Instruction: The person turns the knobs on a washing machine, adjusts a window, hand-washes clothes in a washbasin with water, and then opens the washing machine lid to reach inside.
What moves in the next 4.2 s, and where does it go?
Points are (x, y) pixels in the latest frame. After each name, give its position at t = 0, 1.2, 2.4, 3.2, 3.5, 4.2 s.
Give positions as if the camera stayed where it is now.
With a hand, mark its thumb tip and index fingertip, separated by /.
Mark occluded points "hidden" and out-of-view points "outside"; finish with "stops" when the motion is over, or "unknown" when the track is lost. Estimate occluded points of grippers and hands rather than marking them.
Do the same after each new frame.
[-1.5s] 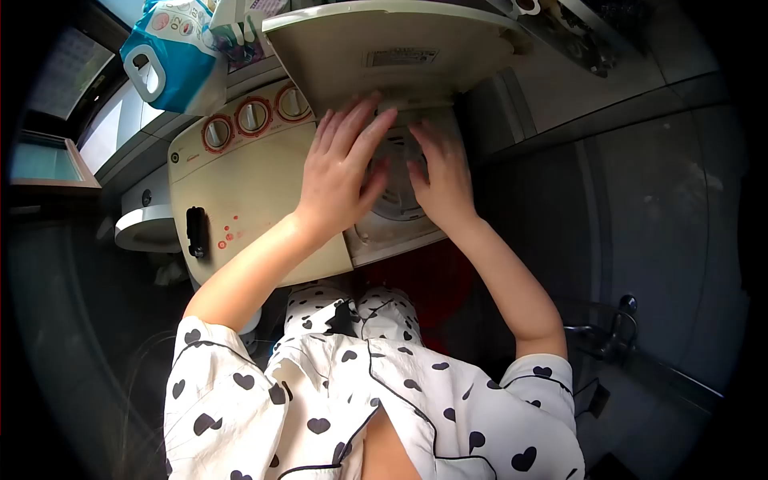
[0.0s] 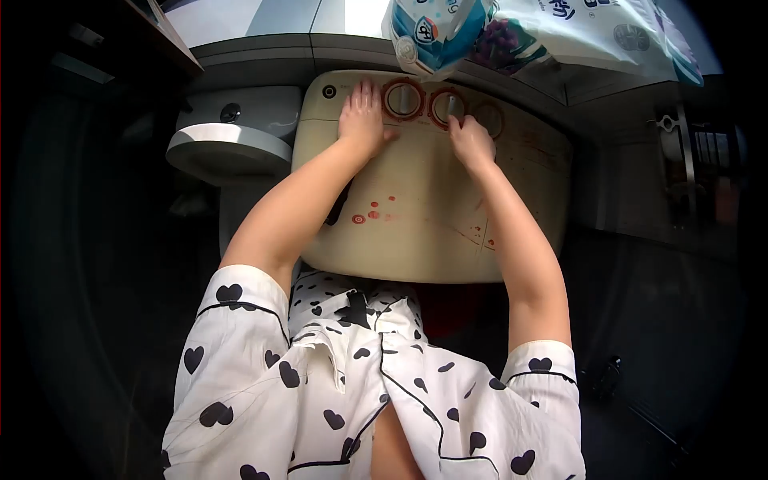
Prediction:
right hand: (450, 116)/(462, 126) (453, 100)/(459, 114) stops

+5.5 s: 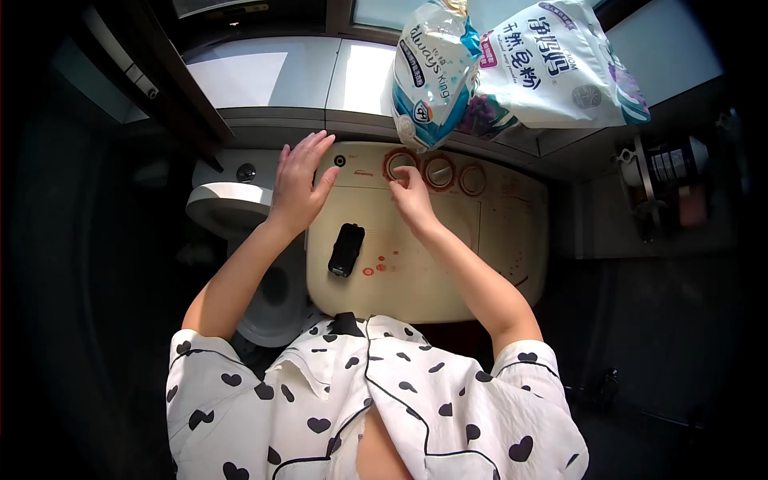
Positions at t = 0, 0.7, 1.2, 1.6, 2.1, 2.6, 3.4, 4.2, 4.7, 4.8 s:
brown-framed frosted window sash: (150, 72) (168, 2) outside outside outside outside outside outside hidden hidden
left hand: (335, 170)/(331, 138) (143, 82)/(120, 62) outside outside outside outside (403, 209)/(419, 211) (507, 383)/(506, 378) (488, 456)/(476, 457) (469, 472)/(454, 473)
right hand: (390, 182)/(393, 172) (184, 109)/(162, 109) outside outside outside outside (473, 246)/(457, 233) (517, 397)/(512, 376) outside outside

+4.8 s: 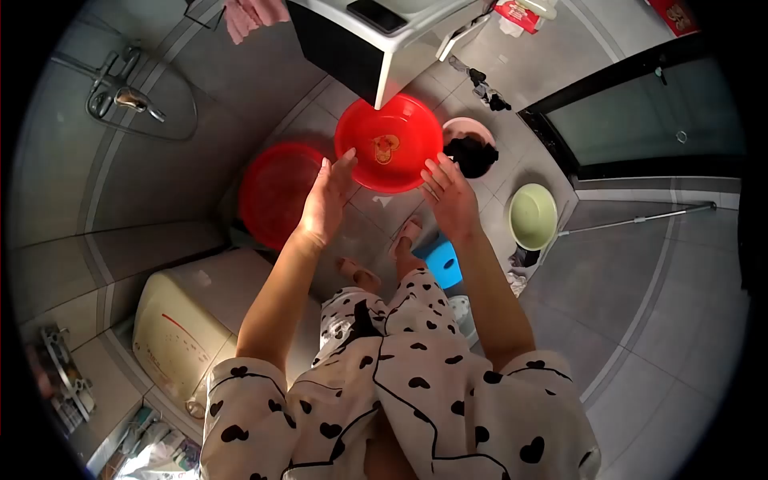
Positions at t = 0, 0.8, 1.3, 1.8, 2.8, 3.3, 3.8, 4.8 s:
pink plastic basin: (468, 144) (468, 144) (468, 144) (453, 158) (423, 174) (405, 186) (365, 203) (365, 206)
black garment with white details: (470, 156) (470, 156) (470, 156) (470, 156) (425, 190) (412, 199) (377, 218) (299, 206)
left hand: (324, 160)/(354, 153) (473, 167)/(473, 173) (421, 178)/(427, 183) (402, 157)/(407, 159) (413, 205)/(408, 193) (400, 217)/(393, 205) (364, 234)/(357, 226) (285, 225)/(278, 228)
right hand: (447, 169)/(432, 155) (483, 171)/(474, 172) (453, 172)/(450, 174) (443, 188)/(441, 187) (433, 198)/(444, 207) (417, 208)/(424, 215) (383, 224)/(390, 232) (302, 204)/(308, 193)

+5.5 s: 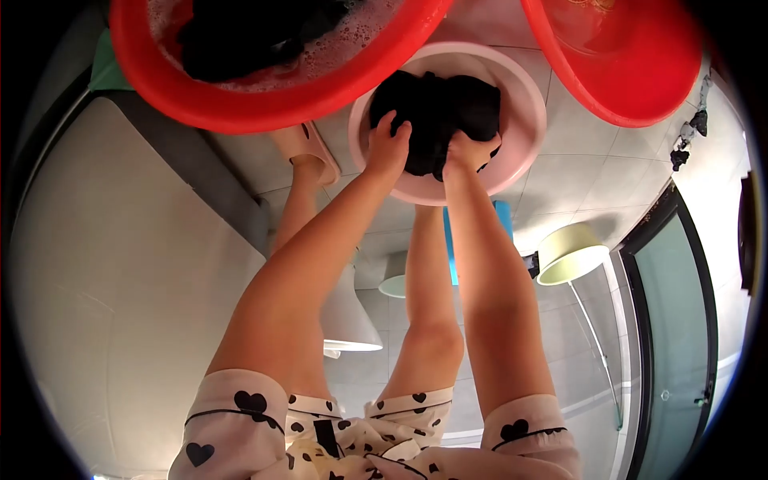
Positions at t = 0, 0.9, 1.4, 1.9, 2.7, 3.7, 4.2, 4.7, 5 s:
black garment: (434, 120) (249, 25) (249, 25) (249, 25) hidden hidden hidden hidden hidden
black garment: hidden (440, 128) (437, 114) (437, 169) outside outside outside hidden hidden
black bra: hidden hidden hidden hidden (421, 103) (457, 122) (410, 197) outside outside
left hand: (407, 122)/(393, 116) (187, 93)/(212, 75) (423, 111)/(418, 108) (395, 163)/(397, 162) (193, 97)/(205, 77) (442, 143)/(429, 126) (361, 283)/(358, 215) (122, 72)/(127, 61) (199, 77)/(210, 55)
right hand: (456, 129)/(493, 129) (301, 67)/(381, 36) (437, 131)/(499, 111) (450, 227)/(464, 201) (300, 31)/outside (461, 132)/(463, 140) (443, 262)/(455, 271) (110, 37)/outside (216, 65)/(222, 29)

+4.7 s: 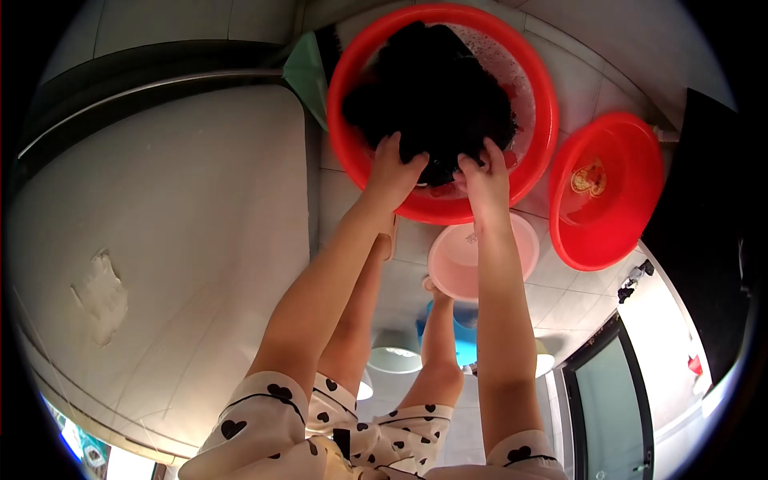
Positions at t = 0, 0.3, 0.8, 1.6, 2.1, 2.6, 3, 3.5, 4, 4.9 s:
pink plastic basin: (480, 256) (480, 256) (483, 251) (507, 316) (532, 439) outside hidden hidden hidden hidden
left hand: (419, 150)/(404, 134) (434, 184)/(434, 170) (447, 238)/(439, 227) (448, 285)/(443, 266) (463, 390)/(469, 372) outside/(507, 441) unknown
right hand: (462, 155)/(479, 140) (448, 186)/(454, 168) (488, 282)/(503, 284) (544, 343)/(543, 344) (598, 453)/(587, 460) unknown

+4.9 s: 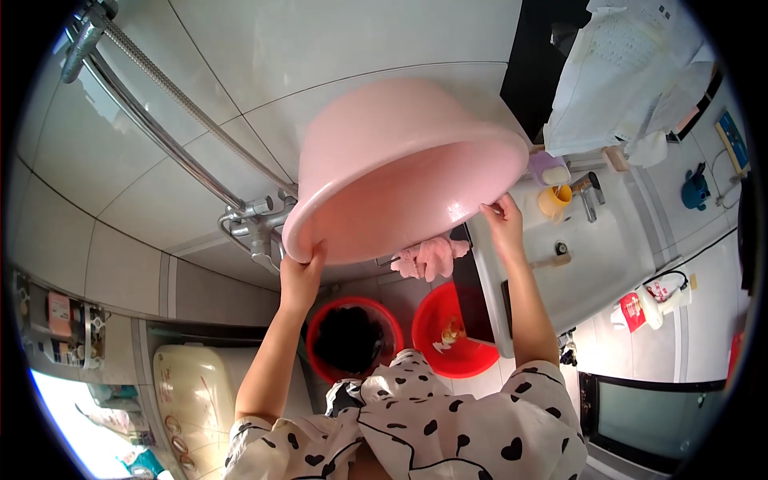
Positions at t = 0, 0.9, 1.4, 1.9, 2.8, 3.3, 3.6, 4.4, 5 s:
pink plastic basin: (402, 174) (424, 193) (424, 193) (424, 193) (424, 193) (424, 193) (424, 193) (424, 193) hidden
light green plastic basin: (529, 460) (529, 460) (529, 460) (529, 460) (529, 460) (525, 461) (524, 462) (537, 444) (452, 404)
left hand: (322, 243)/(318, 241) (315, 313)/(346, 287) (408, 422)/(446, 412) outside (564, 461)/(551, 464) (538, 450)/(528, 451) (533, 451)/(532, 444) (512, 434)/(510, 427) (411, 411)/(409, 405)
right hand: (483, 204)/(485, 191) (497, 322)/(467, 295) outside/(507, 452) outside (532, 477)/(522, 473) (509, 463)/(498, 459) (503, 462)/(502, 463) (514, 470)/(510, 469) (455, 440)/(451, 439)

